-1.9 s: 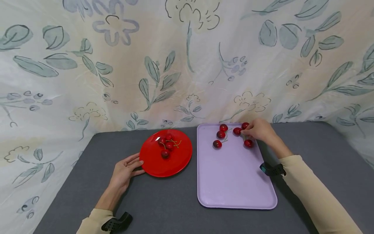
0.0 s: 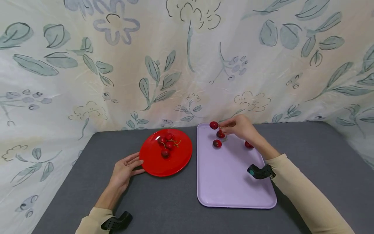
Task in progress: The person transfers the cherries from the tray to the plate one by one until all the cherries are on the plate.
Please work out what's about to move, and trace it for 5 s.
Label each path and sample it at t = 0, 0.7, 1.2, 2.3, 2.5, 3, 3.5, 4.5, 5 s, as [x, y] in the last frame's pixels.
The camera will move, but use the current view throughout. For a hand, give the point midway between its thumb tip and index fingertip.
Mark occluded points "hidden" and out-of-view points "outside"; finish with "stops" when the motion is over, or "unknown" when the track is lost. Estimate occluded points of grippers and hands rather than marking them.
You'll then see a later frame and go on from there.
red cherry: [214, 125] [194, 135] [184, 144] [173, 152] stops
right hand: [223, 129] [203, 138] [193, 147] [180, 154] [181, 154] [191, 142] [216, 137] [246, 140] [248, 145]

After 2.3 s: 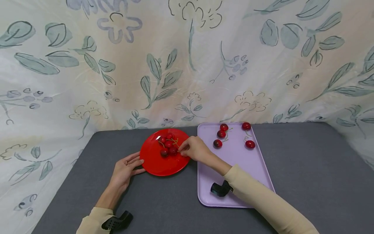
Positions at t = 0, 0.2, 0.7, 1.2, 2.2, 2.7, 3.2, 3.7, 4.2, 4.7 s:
red cherry: [250, 144] [250, 144] [250, 144] [250, 144] [250, 144] [245, 147] [243, 146] [236, 140] [220, 130] [203, 136]
right hand: [180, 153] [182, 152] [191, 141] [216, 136] [246, 140] [248, 145] [249, 145] [243, 139] [229, 133] [210, 139]

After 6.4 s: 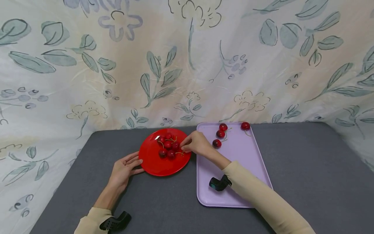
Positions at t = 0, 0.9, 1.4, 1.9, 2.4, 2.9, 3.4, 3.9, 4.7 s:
red cherry: [245, 126] [245, 126] [245, 126] [245, 126] [244, 125] [241, 124] [229, 121] [207, 120] [177, 131]
right hand: [182, 148] [200, 136] [231, 128] [250, 135] [249, 134] [249, 130] [237, 126] [215, 125] [184, 135]

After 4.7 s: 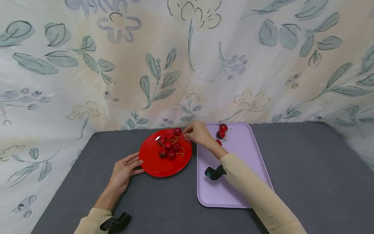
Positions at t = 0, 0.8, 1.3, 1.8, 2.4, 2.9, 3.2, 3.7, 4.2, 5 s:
red cherry: [177, 132] [173, 138] stops
red cherry: [223, 128] [223, 128] [223, 128] [223, 128] [223, 128] [223, 128] [224, 129] [226, 125] [224, 121] [201, 124]
right hand: [184, 136] [181, 141] [183, 140] [193, 131] [222, 124] [231, 134] [230, 135] [231, 132] [230, 126] [207, 129]

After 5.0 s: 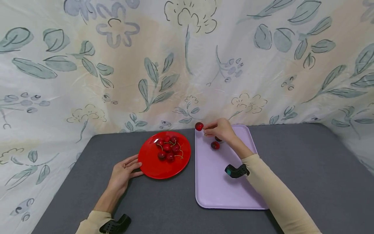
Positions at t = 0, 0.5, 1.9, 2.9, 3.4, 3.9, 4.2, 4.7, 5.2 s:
red cherry: [199, 126] [184, 135] [179, 142] stops
red cherry: [218, 139] [218, 139] [218, 139] [218, 139] [218, 138] [217, 138] [217, 138] [223, 141] [226, 143]
right hand: [205, 131] [190, 139] [193, 138] [222, 126] [224, 133] [223, 133] [222, 134] [226, 134] [233, 143]

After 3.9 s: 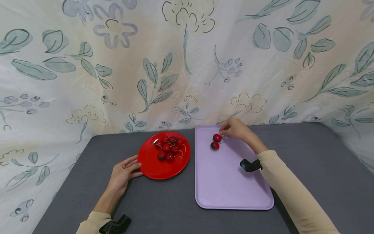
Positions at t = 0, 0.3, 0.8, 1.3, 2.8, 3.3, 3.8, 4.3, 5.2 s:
red cherry: [217, 138] [216, 138] [223, 141] [226, 142] [199, 136] [182, 146] [177, 153] [176, 156] [174, 156]
right hand: [222, 133] [222, 134] [225, 134] [233, 142] [208, 138] [189, 148] [184, 153] [182, 154] [193, 145]

